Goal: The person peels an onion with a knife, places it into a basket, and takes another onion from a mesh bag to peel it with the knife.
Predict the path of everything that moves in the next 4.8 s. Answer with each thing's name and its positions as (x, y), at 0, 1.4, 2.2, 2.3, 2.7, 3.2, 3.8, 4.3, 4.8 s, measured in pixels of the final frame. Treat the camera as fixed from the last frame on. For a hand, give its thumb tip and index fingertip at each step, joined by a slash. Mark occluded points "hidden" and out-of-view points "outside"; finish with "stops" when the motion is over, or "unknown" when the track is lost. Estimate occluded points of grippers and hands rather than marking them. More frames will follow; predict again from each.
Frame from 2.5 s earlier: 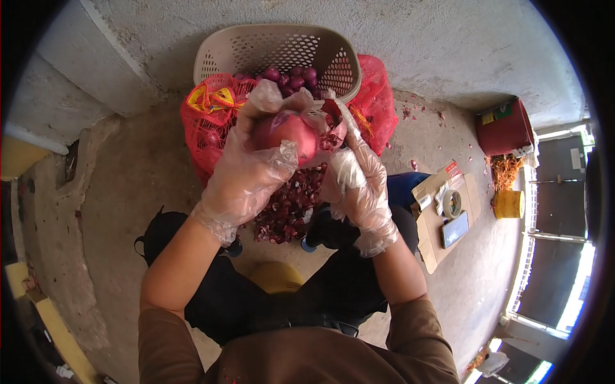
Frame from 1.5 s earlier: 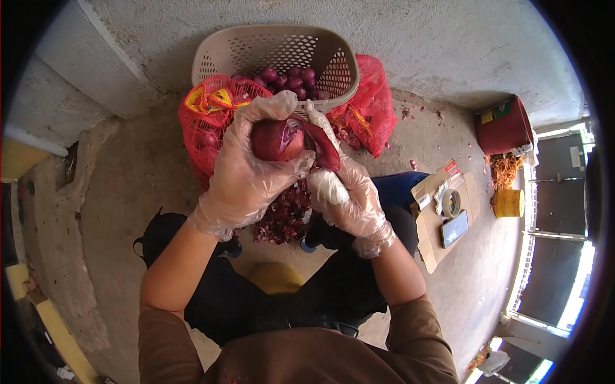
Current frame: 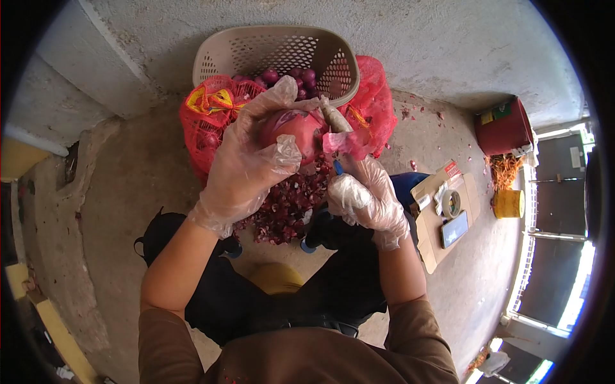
red onion: (290, 134) (273, 126) (271, 121) (272, 121) (263, 114) (286, 121) (280, 118) stops
small knife with blue handle: (337, 165) (308, 172) (299, 179) (299, 181) (308, 177) (320, 166) (319, 168) (320, 165) (328, 162)
left hand: (302, 157)/(296, 90) (260, 132)/(262, 89) (226, 107)/(271, 88) (229, 112)/(268, 92) (226, 102)/(248, 74) (265, 141)/(262, 82) (296, 157)/(270, 77) (291, 152)/(261, 82) (297, 160)/(272, 80)
right hand: (335, 184)/(328, 163) (321, 183)/(297, 149) (299, 199)/(284, 156) (299, 201)/(282, 158) (308, 188)/(306, 133) (314, 186)/(335, 108) (312, 185)/(318, 116) (312, 179)/(315, 118) (324, 180)/(316, 126)

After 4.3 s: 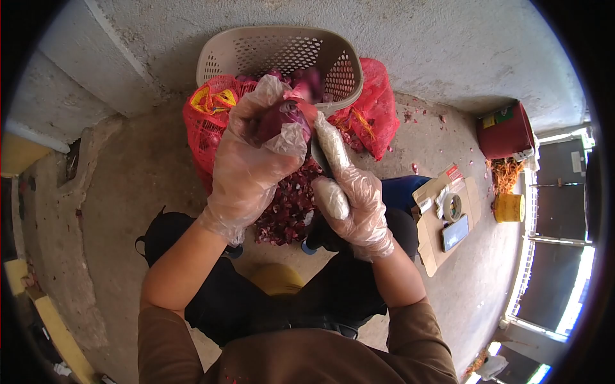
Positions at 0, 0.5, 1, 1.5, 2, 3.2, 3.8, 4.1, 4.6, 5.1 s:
red onion: (286, 122) (287, 124) (289, 129) (291, 132) (294, 133) (289, 138) (296, 146) (295, 145) (290, 144) (292, 137)
small knife with blue handle: (326, 168) (333, 166) (342, 176) (336, 173) (352, 171) (345, 177) (351, 160) (358, 174) (337, 166) (360, 176)
left hand: (298, 155)/(268, 84) (304, 163)/(278, 82) (303, 169)/(277, 86) (310, 172)/(279, 86) (310, 175)/(279, 84) (309, 175)/(285, 93) (314, 169)/(293, 101) (306, 172)/(297, 97) (319, 168)/(285, 99) (317, 165)/(293, 88)
right hand: (317, 182)/(322, 121) (329, 183)/(322, 129) (326, 190)/(344, 114) (326, 190)/(329, 122) (333, 187)/(337, 121) (333, 195)/(338, 120) (349, 168)/(347, 111) (352, 182)/(351, 108) (332, 182)/(322, 130) (340, 183)/(358, 104)

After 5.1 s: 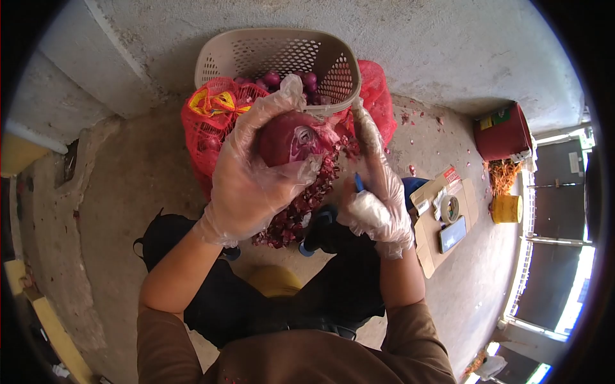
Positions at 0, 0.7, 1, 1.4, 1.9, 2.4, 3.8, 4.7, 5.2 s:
red onion: (290, 140) (300, 145) (306, 155) (302, 153) (302, 155) (295, 153) (294, 146) stops
small knife with blue handle: (357, 179) (349, 162) (350, 160) (367, 165) (339, 172) (359, 153) (331, 174) (341, 177) (360, 180)
left hand: (315, 168)/(291, 91) (313, 178)/(296, 98) (295, 169)/(309, 105) (285, 155)/(308, 102) (298, 171)/(298, 93) (267, 154)/(292, 98) (297, 171)/(282, 109) (311, 179)/(292, 101) (303, 178)/(285, 94)
right hand: (338, 186)/(355, 107) (341, 173)/(335, 122) (345, 169)/(340, 120) (353, 174)/(354, 111) (331, 189)/(324, 134) (351, 163)/(346, 113) (319, 186)/(334, 117) (330, 193)/(329, 128) (339, 191)/(343, 117)

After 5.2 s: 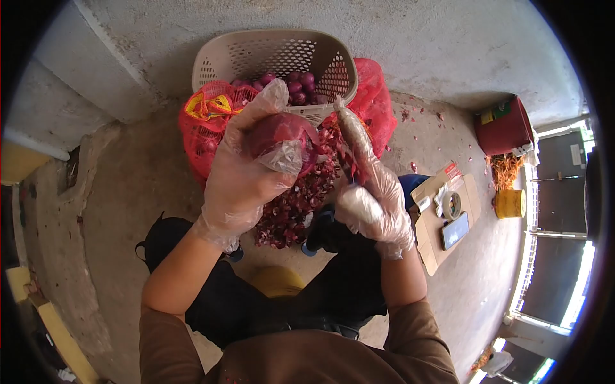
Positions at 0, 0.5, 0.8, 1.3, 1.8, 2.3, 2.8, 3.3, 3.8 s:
red onion: (283, 142) (283, 143) (293, 149) (283, 139) (285, 173) (288, 170) (277, 138) stops
small knife with blue handle: (353, 179) (330, 168) (362, 146) (329, 176) (330, 163) (327, 167) (338, 150) (324, 163) (322, 176)
left hand: (294, 178)/(275, 95) (298, 176)/(277, 96) (288, 175)/(278, 95) (264, 149)/(270, 95) (305, 198)/(321, 128) (309, 183)/(316, 134) (260, 123)/(281, 96) (260, 121)/(272, 96) (246, 114)/(278, 102)
right hand: (332, 190)/(334, 116) (322, 181)/(319, 121) (343, 170)/(344, 110) (324, 190)/(329, 118) (319, 183)/(345, 115) (319, 182)/(339, 120) (332, 168)/(334, 129) (316, 173)/(327, 113) (306, 190)/(320, 118)

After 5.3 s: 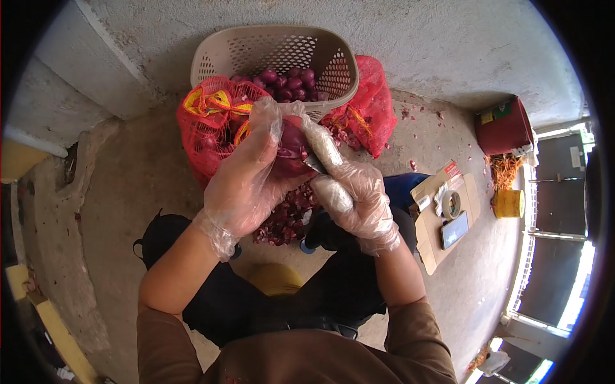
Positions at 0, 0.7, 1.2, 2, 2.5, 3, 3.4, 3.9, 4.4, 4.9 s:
red onion: (289, 149) (298, 152) (291, 143) (295, 150) (294, 150) (297, 154) (299, 152) (300, 153) (298, 154) (303, 159)
small knife with blue handle: (322, 170) (359, 140) (348, 146) (334, 175) (332, 172) (331, 169) (365, 146) (336, 180) (331, 174) (335, 177)
left hand: (268, 133)/(289, 104) (267, 130)/(293, 109) (263, 124)/(289, 100) (265, 120)/(302, 113) (261, 120)/(289, 103) (271, 121)/(301, 108) (271, 127)/(293, 106) (260, 117)/(297, 109) (255, 110)/(307, 118) (259, 107)/(313, 121)
right hand: (311, 185)/(308, 126) (346, 151)/(353, 98) (335, 166)/(333, 117) (320, 187)/(320, 118) (344, 163)/(348, 107) (322, 181)/(321, 119) (345, 163)/(353, 105) (318, 194)/(329, 115) (320, 187)/(320, 122) (351, 159)/(336, 115)

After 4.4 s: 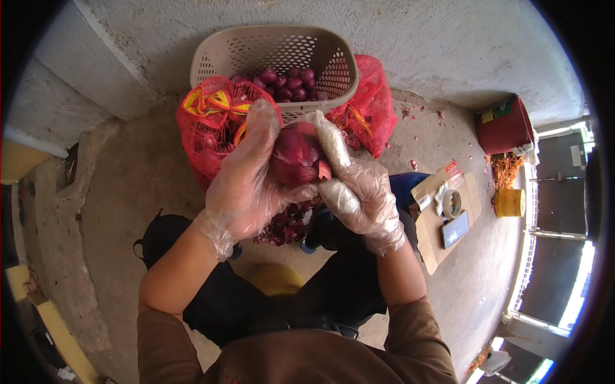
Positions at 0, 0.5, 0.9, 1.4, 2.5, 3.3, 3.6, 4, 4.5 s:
red onion: (297, 154) (301, 159) (290, 153) (299, 166) (294, 163) (294, 161) (296, 169) (300, 172) (303, 164)
small knife with blue handle: (330, 174) (334, 176) (338, 179) (333, 172) (334, 180) (346, 180) (331, 180) (331, 171) (347, 173)
left hand: (254, 110)/(306, 117) (257, 107)/(312, 120) (261, 113)/(298, 109) (278, 127)/(317, 127) (271, 131)/(303, 126) (273, 130)/(304, 123) (283, 143)/(311, 126) (279, 140)/(307, 126) (293, 159)/(310, 126)
right hand: (319, 187)/(319, 121) (350, 158)/(335, 114) (324, 189)/(336, 108) (322, 188)/(320, 120) (318, 196)/(321, 118) (330, 187)/(336, 113) (319, 203)/(320, 126) (326, 183)/(315, 126) (334, 188)/(337, 115)

